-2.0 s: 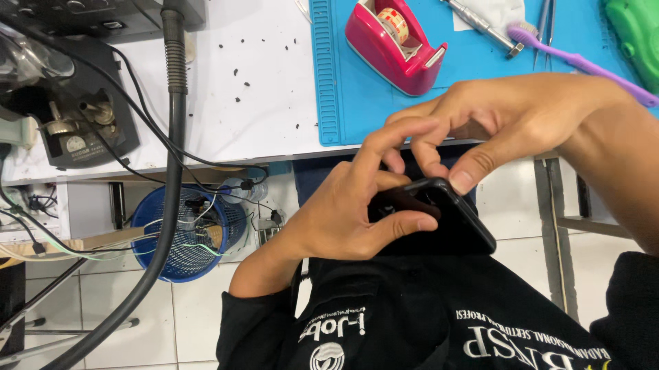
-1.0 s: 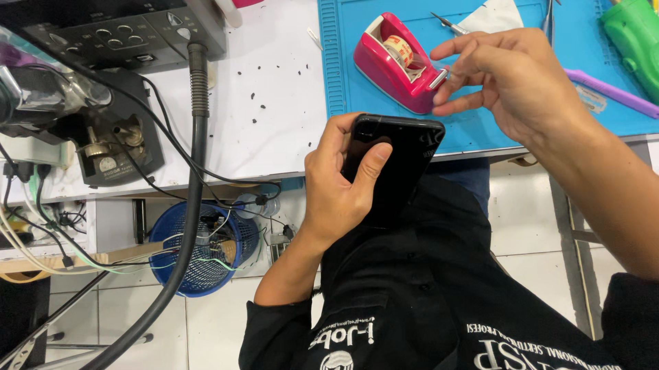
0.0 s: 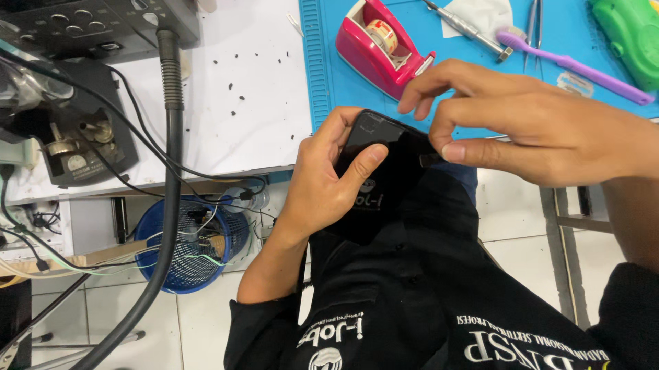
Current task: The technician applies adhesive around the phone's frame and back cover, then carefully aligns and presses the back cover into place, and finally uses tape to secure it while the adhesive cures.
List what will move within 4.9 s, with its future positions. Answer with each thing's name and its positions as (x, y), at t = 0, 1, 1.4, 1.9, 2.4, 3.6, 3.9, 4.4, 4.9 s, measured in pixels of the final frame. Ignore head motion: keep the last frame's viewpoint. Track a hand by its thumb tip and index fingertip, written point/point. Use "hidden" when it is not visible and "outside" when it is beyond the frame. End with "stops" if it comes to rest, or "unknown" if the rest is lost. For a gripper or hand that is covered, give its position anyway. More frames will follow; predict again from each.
black smartphone: (379, 175) (402, 179) (403, 145) (372, 134) (357, 128) (346, 86) (356, 93) (374, 123) (347, 108)
pink tape dispenser: (382, 49) (382, 49) (382, 49) (373, 30) (384, 39) (405, 42) (405, 42) (405, 42) (397, 52)
left hand: (383, 146)/(376, 122) (387, 170)/(371, 136) (402, 160)/(385, 108) (375, 155)/(363, 114) (363, 144)/(349, 108) (388, 126)/(304, 70) (384, 132)/(331, 77) (394, 173)/(363, 113) (366, 128)/(325, 86)
right hand: (452, 153)/(445, 157) (430, 152)/(407, 172) (437, 79)/(439, 103) (422, 59)/(423, 65) (441, 78)/(459, 92) (453, 137)/(463, 151) (456, 157)/(469, 168) (452, 140)/(478, 89) (413, 62)/(419, 67)

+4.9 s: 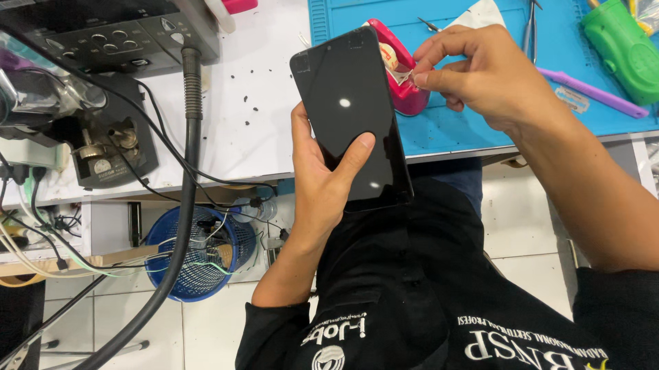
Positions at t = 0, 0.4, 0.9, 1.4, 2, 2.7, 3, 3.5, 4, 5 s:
black smartphone: (352, 118) (348, 116) (358, 126) (374, 132) (398, 164) (369, 142) (363, 140) (359, 137) (367, 140) (430, 207)
pink tape dispenser: (396, 68) (398, 66) (372, 61) (372, 61) (372, 61) (396, 64) (397, 65) (405, 76) stops
left hand: (369, 136)/(332, 98) (364, 133)/(324, 93) (373, 142)/(337, 103) (383, 141)/(360, 105) (405, 173)/(410, 141) (398, 159)/(360, 117) (393, 156)/(355, 116) (387, 152)/(349, 110) (396, 157)/(362, 118) (413, 218)/(442, 171)
right hand: (413, 78)/(419, 83) (438, 85)/(448, 101) (450, 85)/(474, 87) (437, 147)/(436, 163) (422, 178)/(421, 180) (432, 75)/(425, 76) (422, 77)/(430, 83) (431, 92)/(453, 95) (466, 70)/(479, 68) (464, 145)/(453, 124)

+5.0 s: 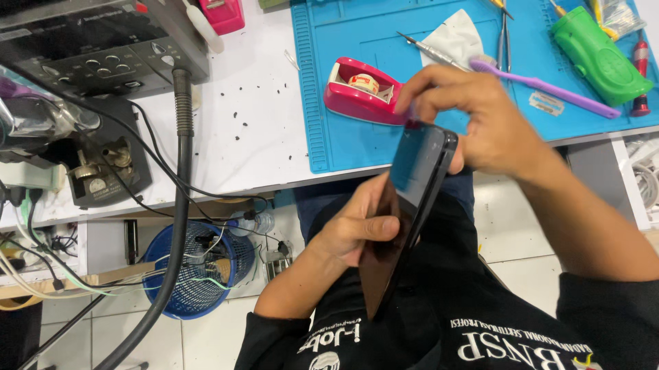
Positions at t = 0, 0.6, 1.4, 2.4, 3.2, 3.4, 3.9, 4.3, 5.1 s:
black smartphone: (408, 211) (419, 147) (352, 123) (353, 123) (393, 157) (402, 161) (347, 125) (340, 125) (327, 116)
pink tape dispenser: (366, 92) (366, 92) (394, 102) (348, 93) (348, 93) (348, 93) (398, 103) (394, 101) (384, 95)
left hand: (391, 222)/(420, 176) (319, 156)/(365, 159) (369, 156)/(354, 117) (369, 158)/(353, 125) (385, 187)/(394, 150) (384, 192)/(404, 161) (367, 157)/(340, 116) (363, 155)/(336, 117) (352, 140)/(322, 107)
right hand: (434, 150)/(427, 132) (461, 133)/(447, 89) (394, 97)/(406, 100) (441, 104)/(450, 110) (420, 182)/(409, 163) (415, 165)/(415, 134) (402, 92)/(402, 95) (433, 90)/(431, 97) (415, 167)/(416, 174)

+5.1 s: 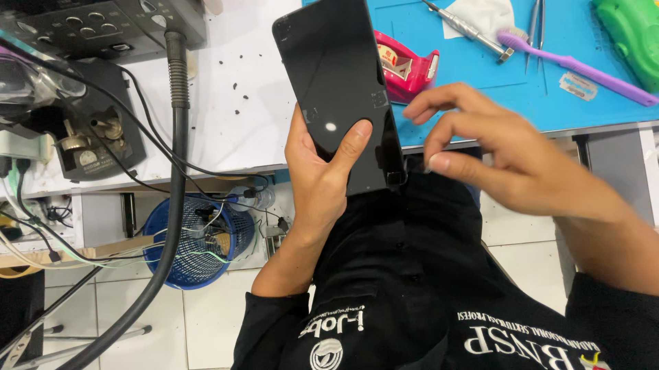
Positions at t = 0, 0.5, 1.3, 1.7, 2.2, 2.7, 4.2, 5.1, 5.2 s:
black smartphone: (340, 92) (347, 98) (411, 135) (392, 166) (396, 181) (376, 171) (393, 197) (395, 187) (384, 177)
pink tape dispenser: (406, 72) (406, 72) (406, 72) (406, 72) (387, 69) stops
left hand: (367, 122)/(334, 81) (371, 126)/(347, 89) (414, 171)/(392, 135) (400, 150)/(377, 132) (401, 175)/(379, 159) (383, 157)/(363, 144) (413, 180)/(400, 167) (401, 173)/(382, 152) (390, 153)/(376, 133)
right hand: (437, 155)/(437, 162) (400, 182)/(427, 176) (439, 152)/(434, 123) (450, 128)/(447, 74) (421, 69)/(428, 69) (441, 80)/(470, 76) (435, 178)/(460, 171) (423, 124)/(432, 105) (429, 64)/(430, 39)

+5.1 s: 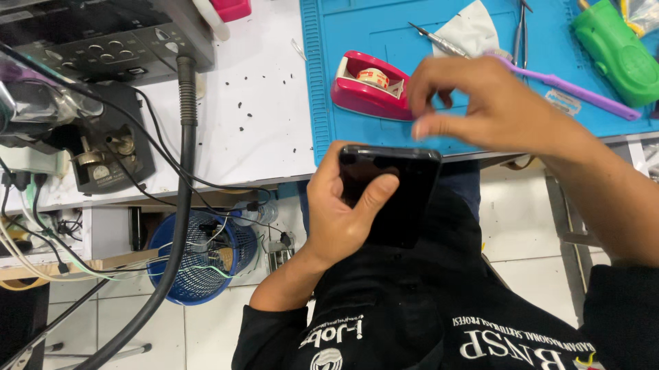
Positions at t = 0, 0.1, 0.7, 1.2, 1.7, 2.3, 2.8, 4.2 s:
black smartphone: (387, 195) (377, 186) (376, 185) (367, 183) (377, 185) (388, 233) (365, 230) (402, 100)
left hand: (393, 182)/(375, 163) (382, 163)/(369, 145) (380, 158)/(366, 139) (372, 154)/(359, 137) (382, 156)/(373, 140) (395, 182)/(410, 170) (392, 183)/(407, 193) (399, 147)/(386, 98)
right hand: (413, 137)/(421, 119) (418, 82)/(418, 59) (447, 79)/(446, 87) (448, 83)/(467, 80) (400, 145)/(439, 149) (430, 171)/(424, 119) (403, 185)/(376, 175) (461, 39)/(450, 47)

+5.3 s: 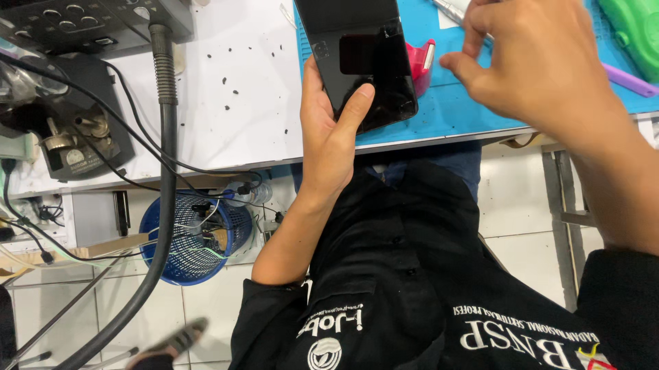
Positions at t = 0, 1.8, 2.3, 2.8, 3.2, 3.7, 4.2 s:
black smartphone: (358, 46) (311, 74) (325, 93) (356, 108) (360, 90) (454, 107) (468, 133)
left hand: (369, 85)/(344, 47) (346, 145)/(298, 81) (359, 159)/(312, 101) (390, 163)/(344, 99) (392, 170)/(338, 109) (441, 145)/(448, 72) (421, 115)/(490, 132)

